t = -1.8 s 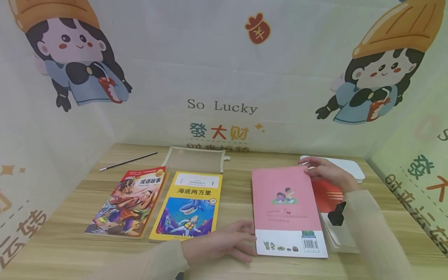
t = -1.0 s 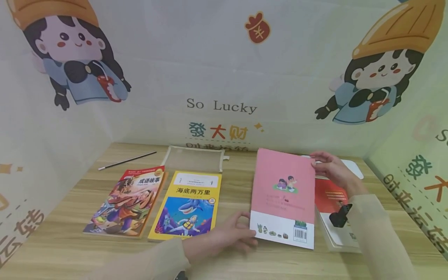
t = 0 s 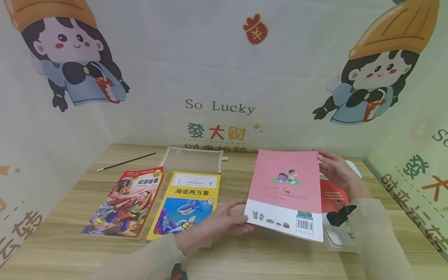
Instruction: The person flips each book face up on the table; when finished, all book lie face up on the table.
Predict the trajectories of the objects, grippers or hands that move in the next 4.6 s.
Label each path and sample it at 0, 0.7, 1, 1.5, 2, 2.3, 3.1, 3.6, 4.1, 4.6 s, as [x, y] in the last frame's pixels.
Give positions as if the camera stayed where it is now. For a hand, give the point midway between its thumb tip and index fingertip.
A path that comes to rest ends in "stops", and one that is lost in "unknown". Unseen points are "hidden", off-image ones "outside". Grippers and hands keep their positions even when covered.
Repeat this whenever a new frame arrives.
pink book: [287, 191] [295, 182] [298, 180] [293, 178] [290, 181] [287, 177] [278, 179] [273, 175] [266, 175] [267, 182]
left hand: [242, 204] [246, 202] [247, 204] [245, 200] [247, 207] [242, 205] [236, 193] [232, 192] [228, 192] [225, 186]
right hand: [303, 152] [312, 141] [314, 140] [318, 141] [314, 141] [312, 141] [304, 149] [296, 159] [292, 169] [291, 172]

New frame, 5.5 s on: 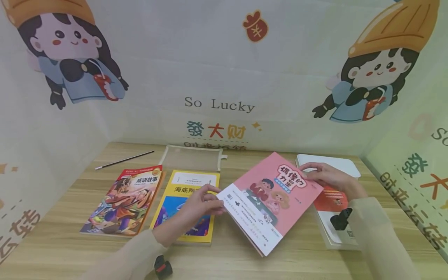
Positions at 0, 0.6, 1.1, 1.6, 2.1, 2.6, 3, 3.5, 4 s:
pink book: [271, 199] [265, 205] [261, 209] stops
left hand: [218, 193] [223, 209] [223, 213] [222, 218] [223, 218] [224, 220] [224, 223] stops
right hand: [289, 172] [276, 170] [268, 174] [263, 175] [271, 175] [273, 182] [271, 181] [269, 178] [267, 177]

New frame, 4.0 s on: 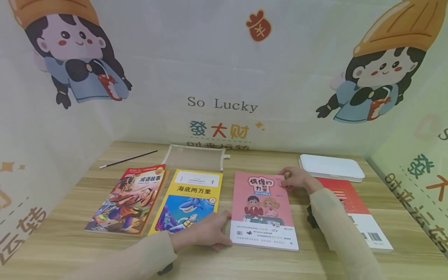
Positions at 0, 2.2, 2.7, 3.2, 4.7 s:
left hand: [228, 223] [302, 224] [314, 229] [324, 233] [314, 226]

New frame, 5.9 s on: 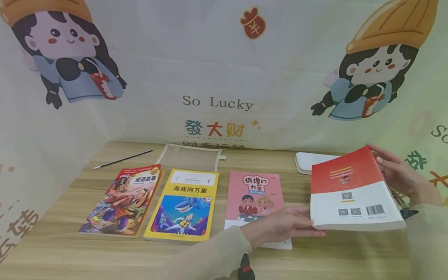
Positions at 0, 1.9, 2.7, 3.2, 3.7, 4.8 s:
red and white book: [352, 191] [343, 190] [340, 200] [334, 208] stops
left hand: [308, 211] [305, 214] [301, 215] [308, 227] [308, 229] [283, 193]
right hand: [355, 152] [354, 157] [348, 174] [337, 181] [332, 181] unknown

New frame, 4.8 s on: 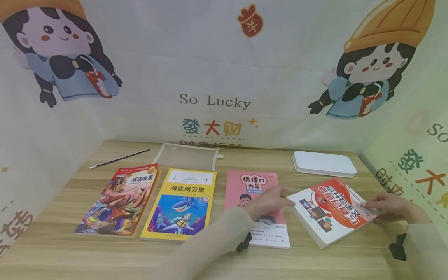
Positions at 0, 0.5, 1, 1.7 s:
left hand: [281, 192] [283, 199] [289, 223] [296, 235]

